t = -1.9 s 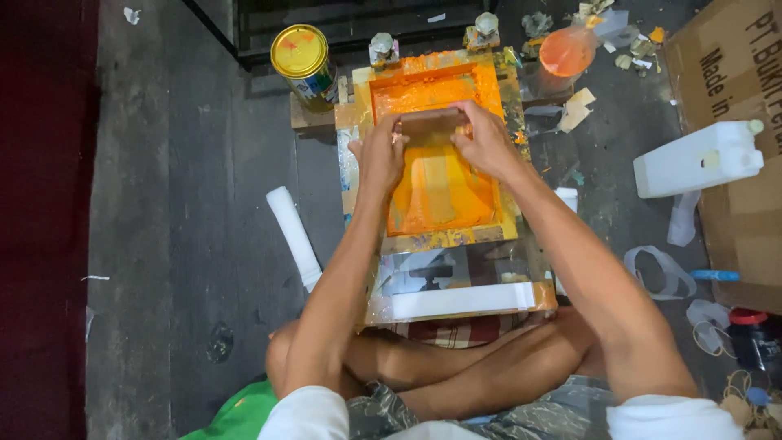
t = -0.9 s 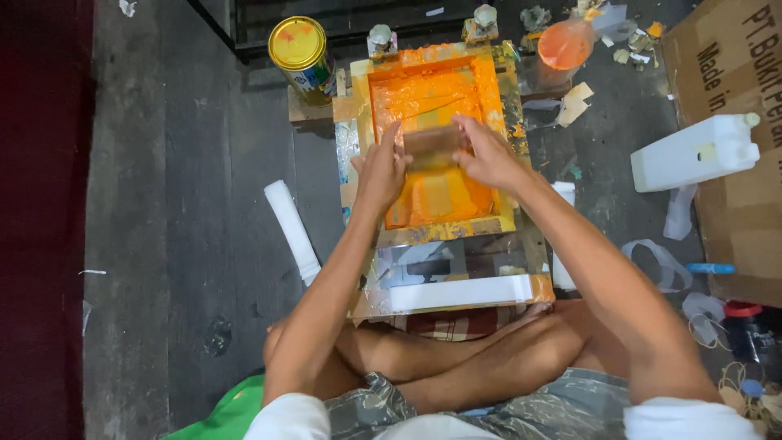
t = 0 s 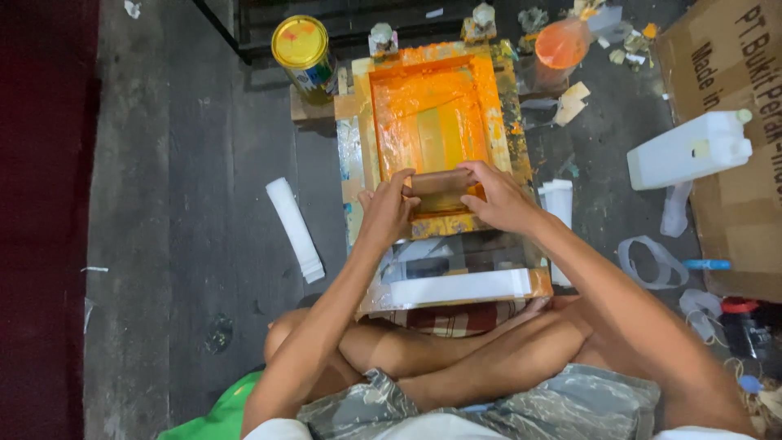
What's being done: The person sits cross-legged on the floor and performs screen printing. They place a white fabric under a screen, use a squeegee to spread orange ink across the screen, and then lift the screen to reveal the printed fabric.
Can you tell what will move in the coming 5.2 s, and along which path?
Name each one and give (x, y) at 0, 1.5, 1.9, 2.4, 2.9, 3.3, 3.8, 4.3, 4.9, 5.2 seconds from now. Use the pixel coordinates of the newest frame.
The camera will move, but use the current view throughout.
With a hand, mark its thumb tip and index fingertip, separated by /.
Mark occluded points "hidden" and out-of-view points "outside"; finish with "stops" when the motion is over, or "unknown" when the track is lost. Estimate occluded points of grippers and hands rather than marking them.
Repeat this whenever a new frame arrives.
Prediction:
wooden squeegee: (440, 187) (501, 172) stops
wooden printing screen with orange ink: (434, 142) (434, 142) (434, 142) (433, 122) (435, 96) (428, 140) (426, 151) stops
white fabric strip: hidden hidden hidden (436, 213) (426, 221) (455, 272) (296, 240) (275, 223) (288, 224) (286, 225)
left hand: (412, 202)/(413, 175) (402, 193)/(381, 172) (407, 241)/(368, 202) (365, 214)/(317, 166) (360, 180)/(307, 132) (384, 244)/(342, 192) (261, 234)/(249, 214) (283, 249)/(275, 235) stops
right hand: (463, 198)/(458, 168) (494, 192)/(512, 194) (491, 248)/(492, 250) (451, 251)/(445, 227) (457, 271)/(449, 263) (513, 264)/(506, 258) (336, 231)/(336, 223) (295, 259)/(292, 256) (308, 243)/(304, 227) (299, 248)/(298, 226)

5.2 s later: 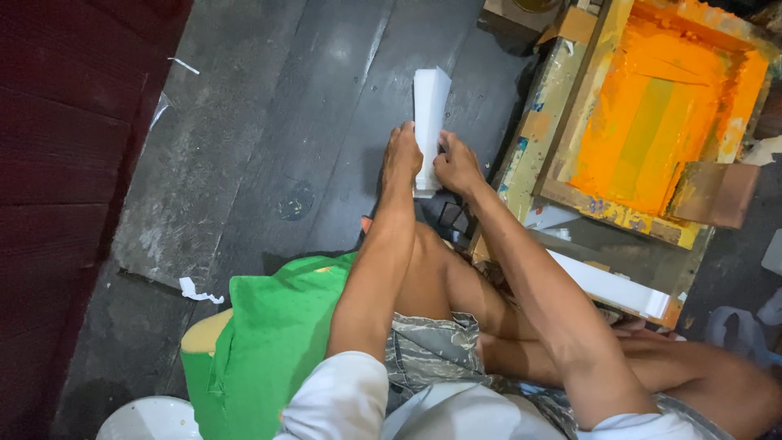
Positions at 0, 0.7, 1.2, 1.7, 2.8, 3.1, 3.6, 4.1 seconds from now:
white fabric strip: (431, 123) (448, 114) (437, 111) (432, 117) hidden hidden hidden hidden
white fabric strip: hidden hidden hidden hidden (651, 293) (653, 287) (617, 261) (680, 290)
left hand: (409, 142)/(413, 130) (422, 151)/(415, 131) (417, 147)/(415, 129) (408, 144)/(407, 129) (632, 279)/(628, 274) (603, 240)/(599, 237) (635, 261)/(638, 257) (573, 206)/(561, 171)
right hand: (439, 157)/(442, 132) (437, 146)/(454, 132) (447, 130)/(446, 114) (450, 133)/(453, 116) (635, 286)/(661, 268) (711, 315)/(708, 314) (676, 303)/(669, 285) (735, 333)/(731, 316)

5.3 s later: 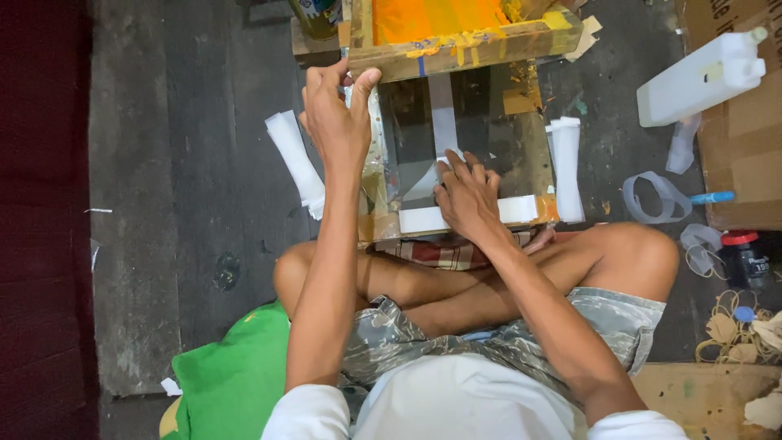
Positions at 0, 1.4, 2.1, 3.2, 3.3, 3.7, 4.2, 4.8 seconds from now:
wooden squeegee: (528, 6) (528, 6) (528, 6) (493, 71) (475, 55) (441, 44) (455, 134) (450, 78)
wooden printing screen with orange ink: (450, 18) (442, 74) stops
left hand: (374, 72)/(351, 60) (440, 202)/(446, 188) (439, 207)/(447, 199) (415, 94)/(410, 86) (413, 80)/(409, 74) (424, 78)/(408, 48) (427, 147)/(430, 109) (425, 103)/(416, 75)
right hand: (440, 188)/(442, 174) (467, 202)/(451, 195) (463, 193)/(458, 191) (492, 89)/(499, 78) (478, 73)/(478, 58) (452, 60)/(444, 43) (467, 140)/(456, 124) (465, 104)/(474, 78)

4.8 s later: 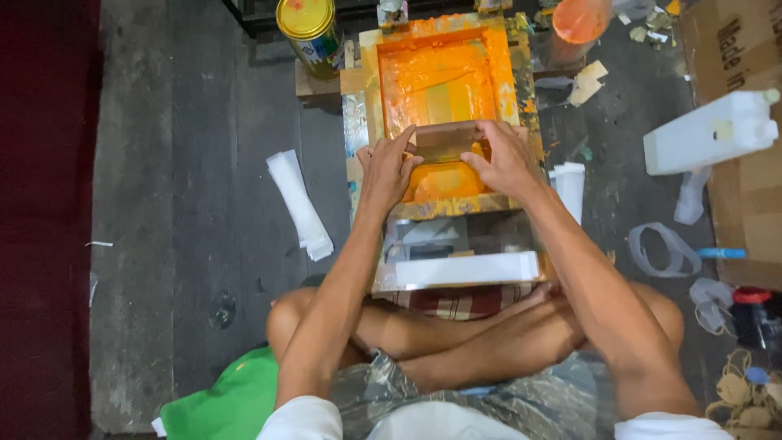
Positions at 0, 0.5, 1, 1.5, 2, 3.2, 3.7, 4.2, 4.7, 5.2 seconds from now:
wooden squeegee: (446, 138) (440, 105) (443, 177) (446, 180) (438, 104) (447, 190) (443, 111) (440, 133) (447, 190) (441, 137)
left hand: (422, 156)/(413, 128) (410, 113)/(415, 102) (412, 184)/(418, 170) (424, 194)/(421, 175) (408, 107)/(417, 96) (419, 202)/(422, 191) (412, 116)/(421, 104) (407, 135)/(417, 126) (414, 201)/(420, 196) (420, 157)/(411, 150)
right hand: (462, 157)/(472, 131) (463, 105)/(463, 93) (471, 183)/(464, 162) (473, 192)/(471, 177) (462, 102)/(460, 101) (464, 197)/(468, 184) (465, 111)/(462, 104) (461, 130)/(461, 128) (470, 197)/(468, 183) (460, 152)/(469, 111)

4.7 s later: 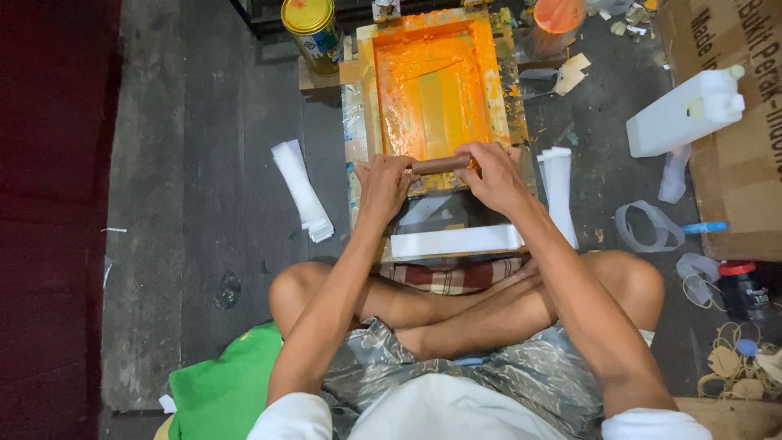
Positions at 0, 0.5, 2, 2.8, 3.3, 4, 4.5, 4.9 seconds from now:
wooden squeegee: (440, 165) (434, 117) (435, 139) (430, 100) (439, 162) (429, 97) (427, 93) (434, 149)
left hand: (410, 178)/(415, 172) (415, 136)/(407, 131) (412, 160)/(404, 130) (396, 105)/(407, 93) (413, 170)/(412, 158) (410, 122)/(401, 86) (397, 98)/(405, 85) (404, 155)/(409, 145)
right hand: (462, 171)/(460, 157) (452, 131)/(460, 92) (450, 152)/(459, 112) (447, 100)/(445, 87) (456, 167)/(458, 152) (446, 113)/(453, 69) (446, 87)/(445, 80) (455, 149)/(452, 143)

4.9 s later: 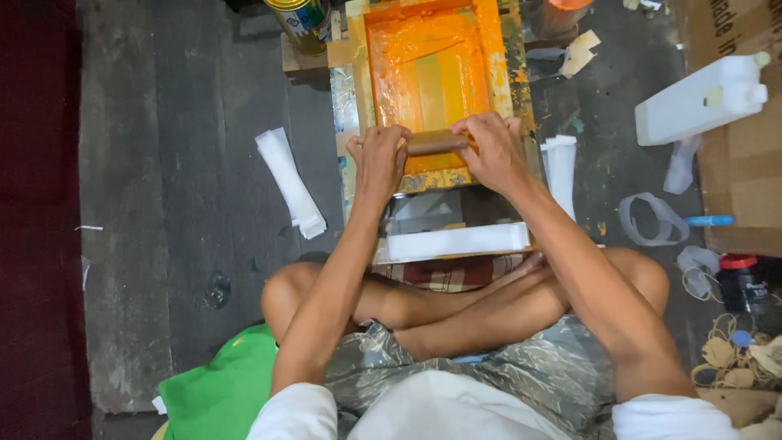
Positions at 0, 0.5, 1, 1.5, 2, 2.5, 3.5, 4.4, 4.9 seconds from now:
wooden squeegee: (436, 143) (436, 133) (430, 64) (433, 128) (438, 153) (433, 87) (439, 157) (427, 58) (433, 130)
left hand: (403, 149)/(408, 138) (413, 156)/(400, 119) (402, 79)/(407, 59) (403, 134)/(411, 122) (412, 170)/(407, 136) (412, 108)/(399, 70) (406, 162)/(416, 149) (401, 72)/(404, 56) (400, 141)/(407, 122)
right hand: (460, 144)/(457, 138) (455, 149)/(462, 102) (448, 68)/(449, 41) (456, 125)/(452, 120) (463, 163)/(457, 136) (451, 106)/(458, 63) (464, 158)/(465, 148) (449, 65)/(448, 38) (459, 125)/(451, 124)

